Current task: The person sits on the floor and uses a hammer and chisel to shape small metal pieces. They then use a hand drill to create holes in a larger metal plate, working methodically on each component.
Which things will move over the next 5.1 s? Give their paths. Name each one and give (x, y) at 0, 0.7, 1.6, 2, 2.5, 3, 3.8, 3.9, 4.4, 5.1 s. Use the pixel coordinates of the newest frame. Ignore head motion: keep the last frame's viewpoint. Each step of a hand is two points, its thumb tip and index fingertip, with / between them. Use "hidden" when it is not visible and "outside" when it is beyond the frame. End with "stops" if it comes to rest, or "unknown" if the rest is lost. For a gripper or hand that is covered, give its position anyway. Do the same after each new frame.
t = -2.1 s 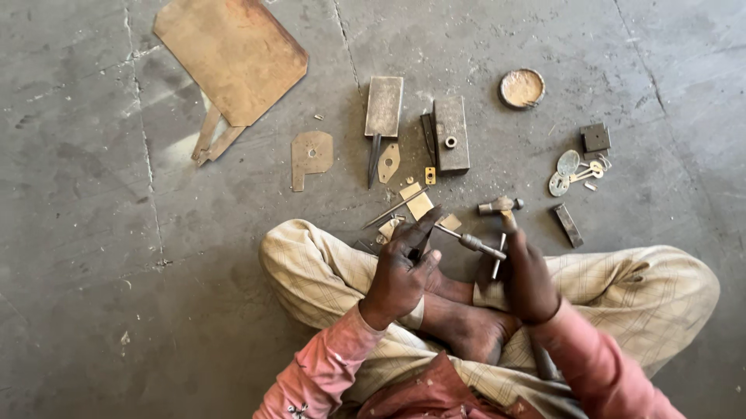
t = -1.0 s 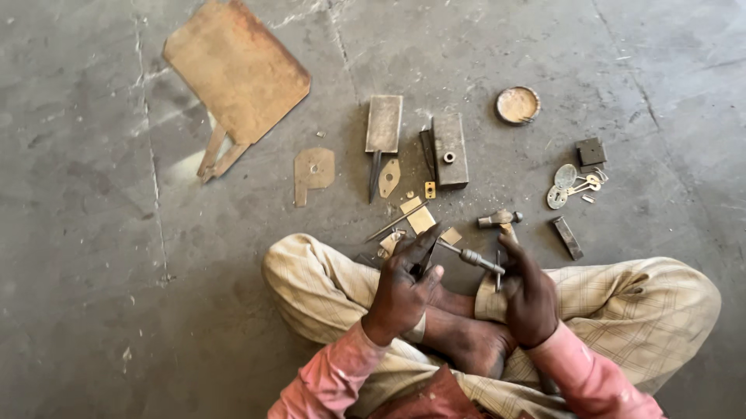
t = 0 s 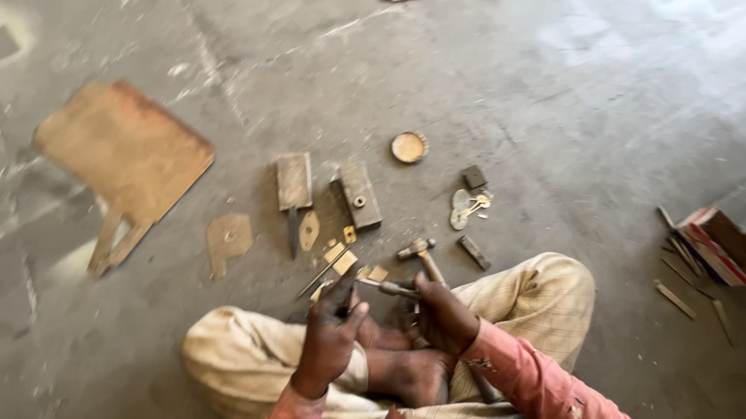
T-handle tap wrench: (393, 289) (386, 295) (406, 307) (404, 312) (403, 310) (419, 307) (425, 301) (425, 306) (427, 303) (425, 315)
gray rectangular metal plate with holes: (347, 300) (345, 301) (353, 310) (371, 314) (375, 298) (385, 304) (356, 300) stops
left hand: (368, 307)/(359, 263) (358, 307)/(355, 267) (377, 325)/(376, 279) (392, 331)/(390, 283) (394, 333)/(395, 284) (407, 326)/(399, 275) (405, 328)/(397, 270) (405, 327)/(396, 270) (406, 326)/(392, 268) (383, 302)/(375, 255)
right hand: (413, 284)/(390, 284) (406, 322)/(397, 272) (422, 320)/(398, 299) (409, 337)/(396, 307) (412, 342)/(406, 316) (430, 330)/(411, 304) (424, 328)/(406, 299) (422, 327)/(404, 303) (427, 332)/(425, 305) (428, 330)/(426, 316)

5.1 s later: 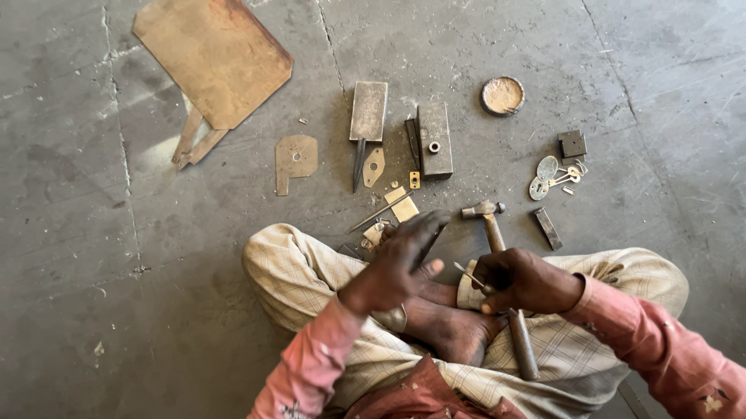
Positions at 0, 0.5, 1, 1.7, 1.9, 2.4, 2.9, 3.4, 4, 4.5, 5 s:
T-handle tap wrench: (484, 285) (491, 275) (504, 260) (351, 275) (340, 292) (343, 286) (333, 275) (341, 280) (343, 285) (339, 279) (335, 273)
gray rectangular metal plate with holes: (414, 250) (452, 293) (337, 261) (300, 314) (296, 332) (298, 330) (302, 323) (302, 321) (304, 328) (305, 323) (300, 321)
left hand: (444, 264)/(444, 214) (431, 282)/(447, 255) (344, 258)/(342, 220) (306, 288)/(306, 274) (310, 288)/(315, 276) (314, 286)/(308, 285) (313, 284)/(321, 270) (316, 283)/(317, 277) (317, 284)/(315, 279) (316, 281)/(314, 275) (314, 281)/(315, 270)
right hand: (483, 301)/(484, 286) (494, 288)/(489, 280) (505, 271)/(507, 251) (351, 283)/(344, 273) (340, 298)/(333, 284) (349, 293)/(345, 280) (350, 288)/(335, 265) (348, 292)/(339, 278) (344, 289)/(339, 269) (343, 294)/(328, 272) (346, 305)/(338, 265)

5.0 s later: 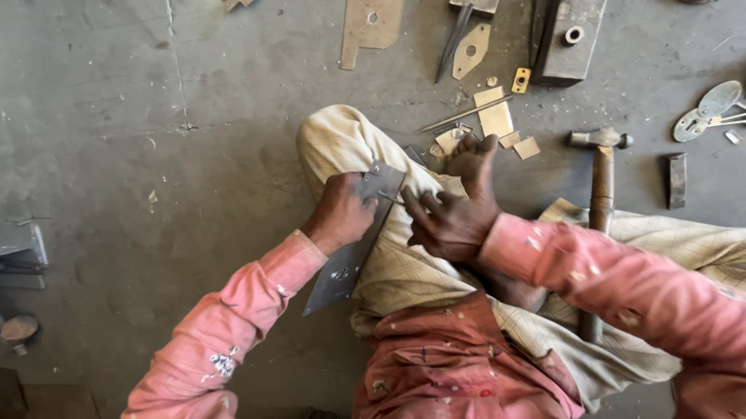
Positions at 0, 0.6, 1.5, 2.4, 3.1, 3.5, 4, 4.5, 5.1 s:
T-handle tap wrench: (404, 204) (408, 211) (412, 220) (420, 234) (433, 229) (409, 208) (427, 199) stops
gray rectangular metal plate with holes: (354, 241) (376, 219) (359, 247) (356, 250) (371, 236) (369, 219) (368, 215) (374, 222) (369, 241)
left hand: (377, 203)/(381, 191) (382, 207)/(385, 186) (383, 207)/(376, 203) (383, 211)/(389, 200) (383, 207)/(384, 192) (377, 200)/(376, 187) (367, 192)/(363, 180) (381, 195)/(378, 183) (387, 179)/(384, 177)
right hand: (408, 242)/(410, 196) (406, 249)/(403, 220) (418, 240)/(414, 222) (419, 243)/(418, 210) (425, 244)/(430, 201) (404, 256)/(391, 212) (431, 237)/(444, 182) (437, 187)/(447, 197) (441, 193)/(454, 189)

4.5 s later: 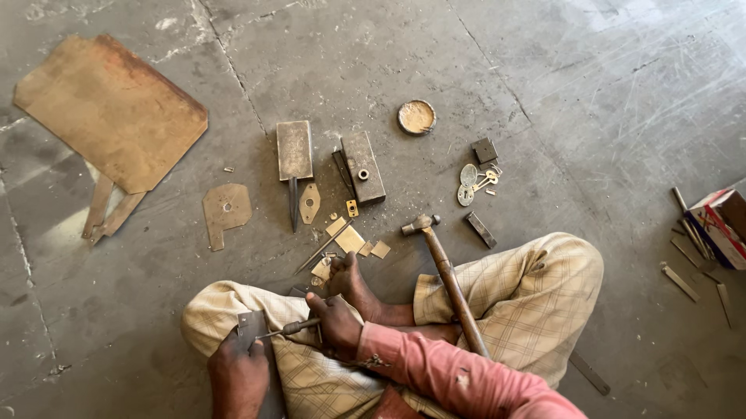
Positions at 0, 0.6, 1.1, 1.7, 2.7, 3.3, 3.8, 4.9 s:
gray rectangular metal plate with holes: (261, 372) (258, 395) (249, 402) (252, 401) (253, 396) (251, 403) (251, 402) (244, 404)
left hand: (258, 342)/(251, 333) (253, 326)/(251, 325) (240, 325)/(244, 338) (240, 323)/(244, 336) (243, 321)/(248, 336) (241, 318)/(252, 333) (239, 319)/(252, 339) (260, 325)/(257, 324)
right hand: (299, 312)/(314, 315) (307, 315)/(316, 306) (304, 298)/(326, 259) (305, 313)/(314, 278) (314, 330)/(308, 298) (309, 333)/(296, 296) (307, 334)/(291, 320) (303, 352)/(285, 332)

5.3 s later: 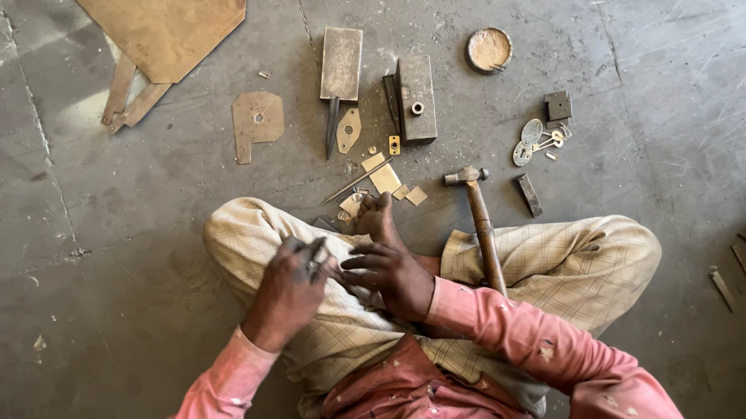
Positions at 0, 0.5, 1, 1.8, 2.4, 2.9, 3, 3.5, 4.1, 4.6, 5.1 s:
T-handle tap wrench: (344, 276) (369, 294) (365, 299) (361, 296) (382, 270) (314, 292) (314, 297) (320, 285) (313, 289) stops
gray rectangular metal plate with holes: (312, 258) (336, 269) (336, 273) (334, 272) (270, 293) (271, 286) (275, 288) (275, 277) (276, 282) stops
left hand: (333, 264)/(323, 244) (355, 283)/(337, 249) (353, 279)/(335, 249) (351, 276)/(335, 252) (265, 288)/(253, 305) (273, 279)/(265, 294) (276, 278)/(267, 293) (278, 276)/(267, 290) (279, 272)/(272, 283) (277, 275)/(266, 276) (274, 275)/(267, 274)
right hand: (361, 288)/(348, 276) (350, 302)/(343, 286) (357, 308)/(345, 289) (359, 313)/(351, 298) (367, 262)/(371, 263) (310, 302)/(301, 289) (312, 302)/(301, 289) (326, 290)/(318, 275) (315, 304)/(307, 287) (308, 311)/(297, 293) (319, 304)/(310, 279)

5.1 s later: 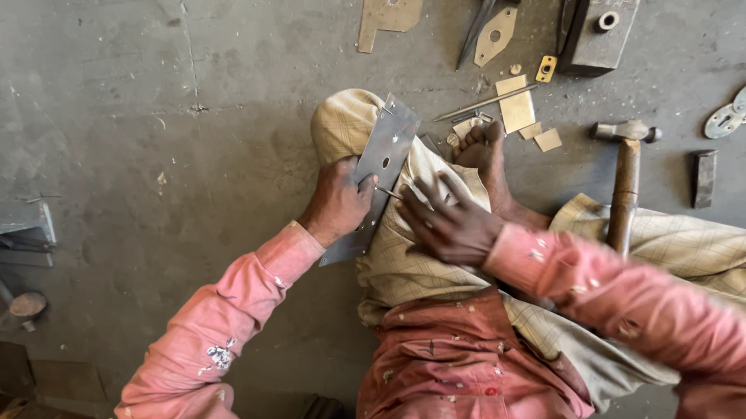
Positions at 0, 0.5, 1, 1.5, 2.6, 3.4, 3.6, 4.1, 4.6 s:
T-handle tap wrench: (404, 200) (414, 200) (409, 198) hidden (419, 194) (416, 192) (410, 188) (419, 187) (419, 189)
right hand: (412, 218)/(410, 189) (406, 221)/(411, 190) (394, 214)/(399, 181) (394, 224)/(392, 186) (422, 201)/(436, 168) (439, 184)/(441, 182) (427, 218)/(439, 180) (443, 192)/(448, 188) (447, 173)/(439, 190)

